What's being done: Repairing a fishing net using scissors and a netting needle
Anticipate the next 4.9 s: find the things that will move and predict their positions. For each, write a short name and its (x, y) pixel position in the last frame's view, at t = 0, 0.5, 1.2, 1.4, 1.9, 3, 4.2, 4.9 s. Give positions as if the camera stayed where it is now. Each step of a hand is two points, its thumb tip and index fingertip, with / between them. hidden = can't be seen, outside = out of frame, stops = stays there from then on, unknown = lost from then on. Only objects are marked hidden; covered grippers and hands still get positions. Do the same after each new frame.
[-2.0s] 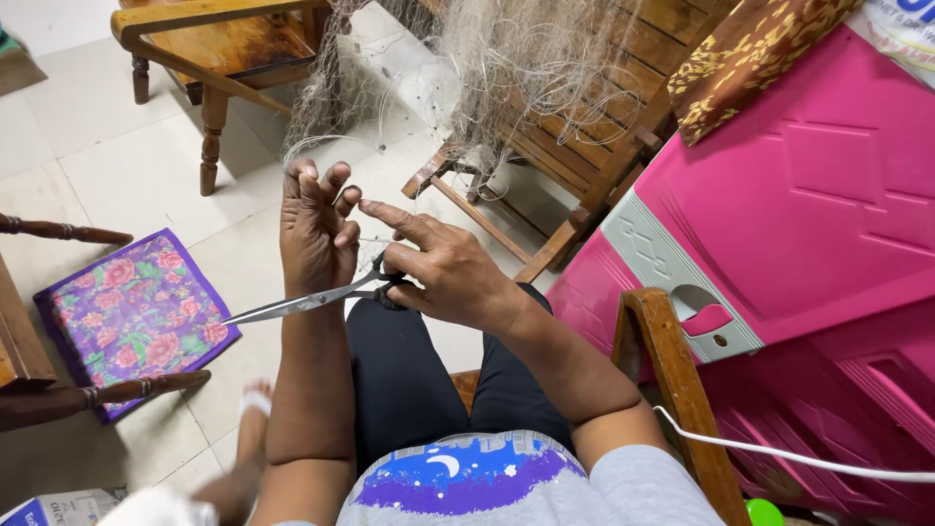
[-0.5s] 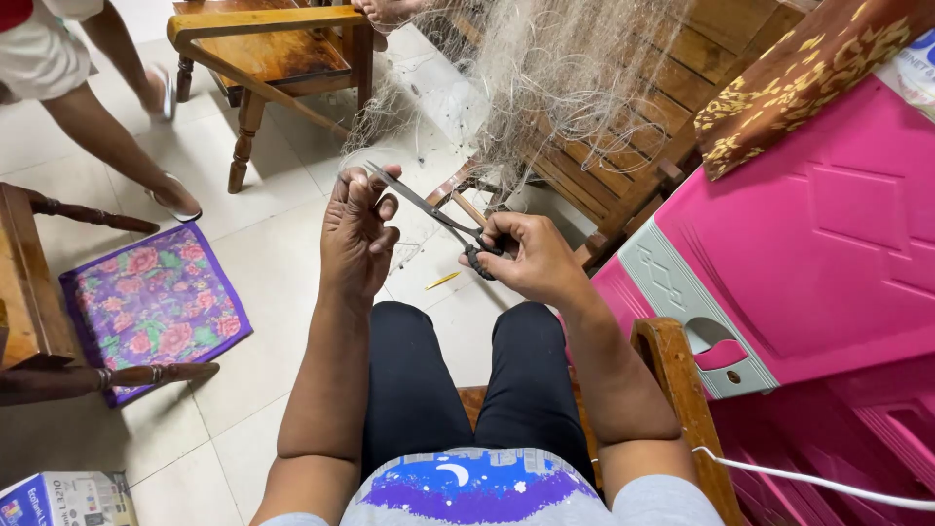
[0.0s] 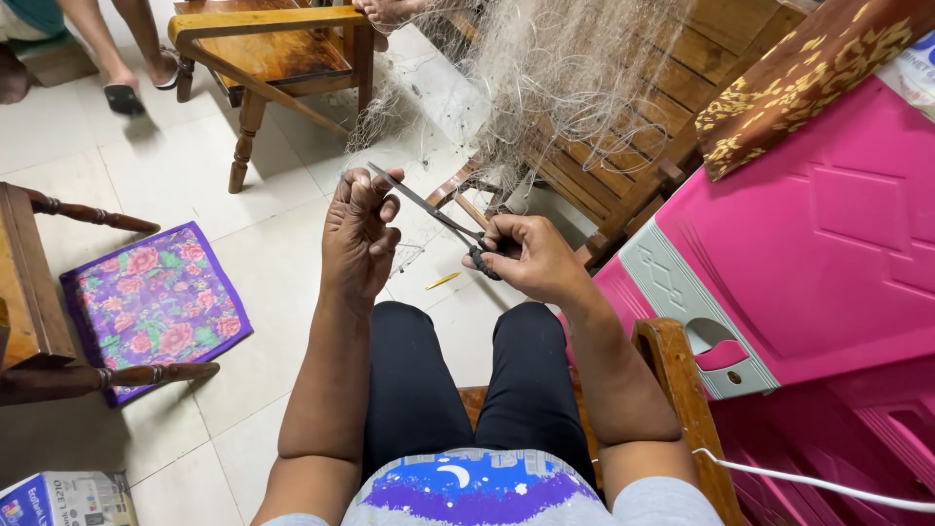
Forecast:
tangled translucent fishing net: (529, 73) (528, 78) (526, 89) (527, 87) (531, 83) (540, 117) (538, 92) (541, 92)
left hand: (356, 182)/(364, 183) (335, 179)/(342, 179) (332, 179)/(340, 177) (337, 179)/(345, 178) (345, 179)/(354, 180) (354, 183)/(363, 186) (365, 186)/(373, 189) (362, 186)/(370, 190)

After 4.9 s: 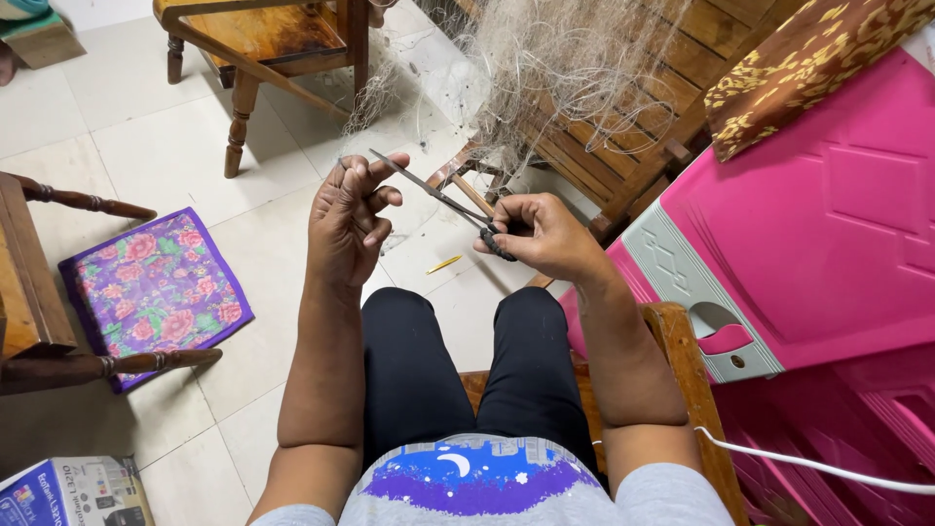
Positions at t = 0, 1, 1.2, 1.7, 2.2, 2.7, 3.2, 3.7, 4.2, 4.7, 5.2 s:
black-handled metal scissors: (441, 197) (470, 224) (473, 218) (457, 212) (456, 215) (458, 241) (444, 240) (438, 236) (435, 223) (442, 238) (428, 259)
tangled translucent fishing net: (538, 67) (539, 71) (541, 72) (538, 75) (541, 81) (543, 87) (545, 94) (543, 94) (548, 92) (539, 93) (534, 93)
left hand: (352, 170)/(361, 174) (317, 163)/(327, 166) (319, 162)/(329, 167) (324, 167)/(334, 170) (324, 169)/(333, 173) (308, 165)/(316, 167) (302, 168)/(313, 169) (304, 170)/(315, 171) (309, 172)/(322, 172) (284, 170)/(296, 168) (287, 169)/(298, 166)
right hand: (480, 244)/(496, 241) (475, 271)/(489, 277) (486, 275)/(503, 261) (480, 261)/(503, 253) (478, 256)/(500, 250) (471, 282)/(473, 285) (458, 283)/(466, 293) (453, 279)/(467, 290) (446, 264)/(465, 277) (451, 281)/(468, 289) (439, 294)/(450, 305)

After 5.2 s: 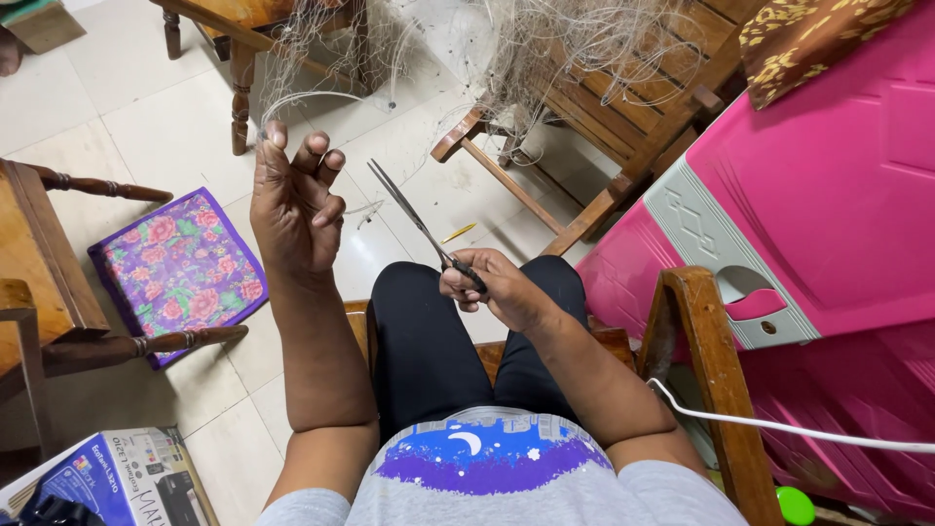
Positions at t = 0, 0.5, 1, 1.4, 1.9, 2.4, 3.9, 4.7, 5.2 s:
black-handled metal scissors: (428, 235) (431, 235) (422, 226) (419, 223) (425, 227) (496, 165) (686, 235) (686, 237) (663, 240)
tangled translucent fishing net: (535, 41) (528, 42) (530, 43) (532, 44) (533, 45) (526, 59) (586, 114) (583, 112) (551, 105)
left hand: (269, 148)/(281, 144) (261, 148)/(272, 144) (269, 151)/(281, 146) (269, 150)/(280, 146) (255, 152)/(266, 140) (316, 163)/(327, 158) (578, 258)/(580, 246) (533, 222)/(539, 243) (510, 228)/(513, 247)
right hand: (441, 272)/(454, 283) (450, 277)/(466, 287) (440, 271)/(464, 280) (436, 268)/(461, 278) (439, 272)/(461, 278) (453, 201)/(444, 206) (639, 262)/(611, 245) (633, 257)/(611, 243) (603, 265)/(588, 267)

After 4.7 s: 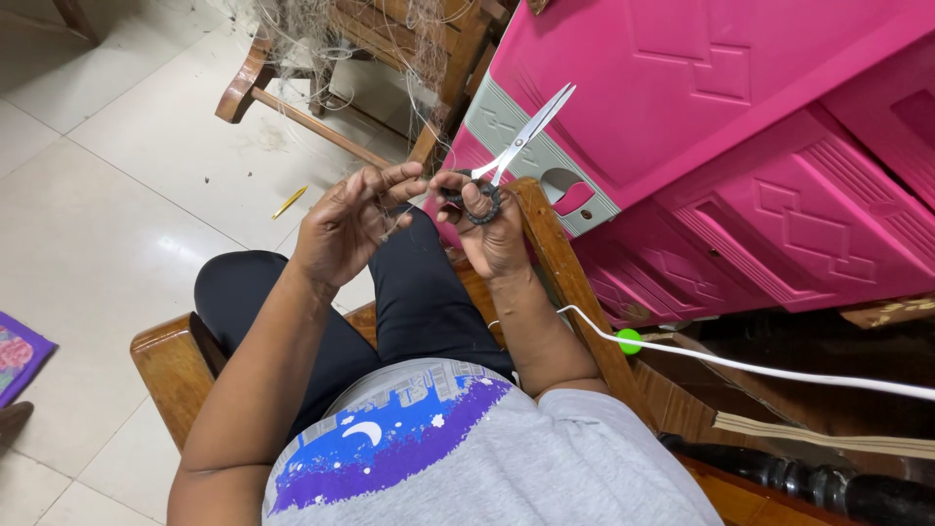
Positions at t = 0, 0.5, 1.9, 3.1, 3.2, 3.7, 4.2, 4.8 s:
black-handled metal scissors: (508, 155) (489, 164) (398, 248) (424, 243) (422, 244) (428, 259) (416, 263) (428, 249)
tangled translucent fishing net: (373, 37) (331, 32) (323, 28) (333, 22) (332, 24) (319, 28) (309, 26) (289, 12)
left hand: (358, 174)/(371, 196) (331, 188)/(343, 208) (337, 190)/(347, 206) (314, 192)/(329, 207) (312, 192)/(326, 210) (260, 179)/(283, 196) (248, 182)/(270, 196) (228, 171)/(254, 190)
right hand: (469, 187)/(445, 178) (442, 203)/(429, 209) (408, 300)/(424, 325) (450, 282)/(455, 320) (448, 283)/(453, 322) (459, 314)/(463, 332) (445, 312)/(452, 331) (427, 299)/(441, 299)

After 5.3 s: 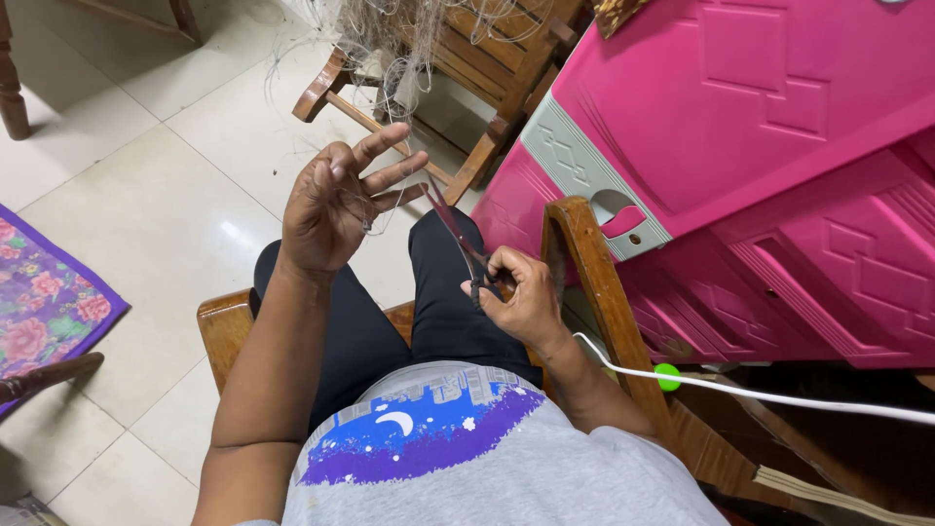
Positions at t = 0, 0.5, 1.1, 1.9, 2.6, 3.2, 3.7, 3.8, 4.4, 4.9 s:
black-handled metal scissors: (463, 245) (452, 247) (469, 247) (487, 242) (495, 241) (510, 248) (509, 249) (507, 249) (501, 249) (493, 253)
tangled translucent fishing net: (402, 35) (417, 42) (442, 49) (458, 66) (475, 67) (481, 70) (478, 71) (476, 70) (485, 75) (452, 69)
left hand: (319, 163)/(337, 181) (339, 170)/(353, 188) (370, 169)/(383, 188) (403, 164)/(414, 183) (418, 165)/(427, 184) (427, 158)/(432, 178) (429, 159)/(434, 179) (428, 160)/(432, 179) (441, 166)/(446, 184) (435, 142)/(428, 161)
right hand: (468, 286)/(491, 280) (462, 287)/(484, 284) (479, 279)/(497, 278) (489, 271)/(511, 275) (495, 271)/(516, 275) (510, 286)/(527, 290) (525, 289)/(531, 295) (524, 289)/(530, 296) (514, 286)/(528, 293) (512, 284)/(535, 270)

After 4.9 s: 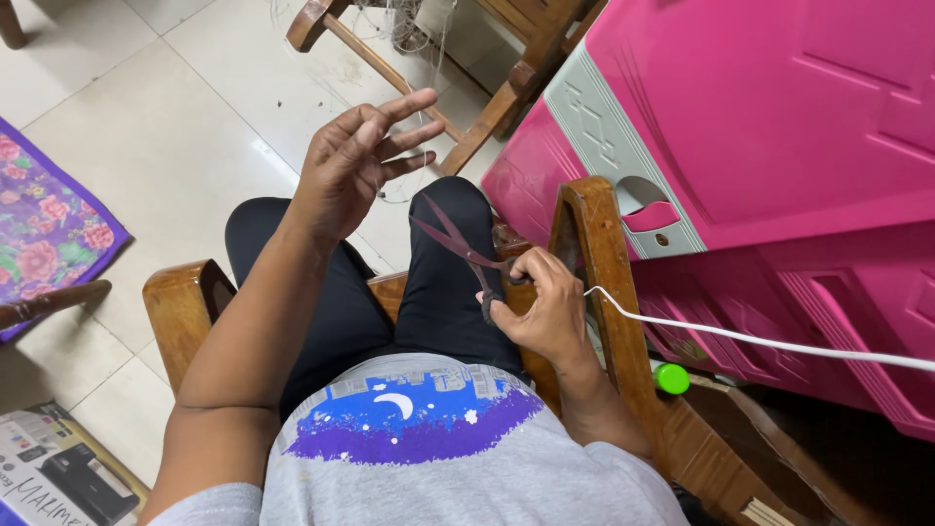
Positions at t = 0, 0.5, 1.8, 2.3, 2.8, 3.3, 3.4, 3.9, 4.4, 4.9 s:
black-handled metal scissors: (470, 256) (447, 254) (451, 246) (413, 256) (399, 256) (398, 260) (399, 259) (420, 245) (417, 258) (410, 259)
tangled translucent fishing net: (409, 18) (381, 29) (374, 8) (330, 48) (330, 63) (337, 59) (333, 58) (352, 25) outside outside
left hand: (381, 126)/(377, 149) (356, 144)/(364, 161) (350, 138)/(350, 131) (297, 164)/(311, 190) (322, 208)/(339, 235) (316, 200)/(330, 233) (311, 197)/(328, 230) (292, 147)/(312, 155) (300, 200)/(302, 187) (263, 182)/(262, 149)
right hand: (489, 296)/(518, 283) (482, 293)/(504, 291) (479, 291)/(490, 283) (446, 295)/(468, 289) (443, 305)/(462, 286) (444, 306)/(464, 294) (446, 305)/(466, 295) (445, 289)/(460, 291) (430, 299)/(443, 295) (433, 308)/(444, 283)

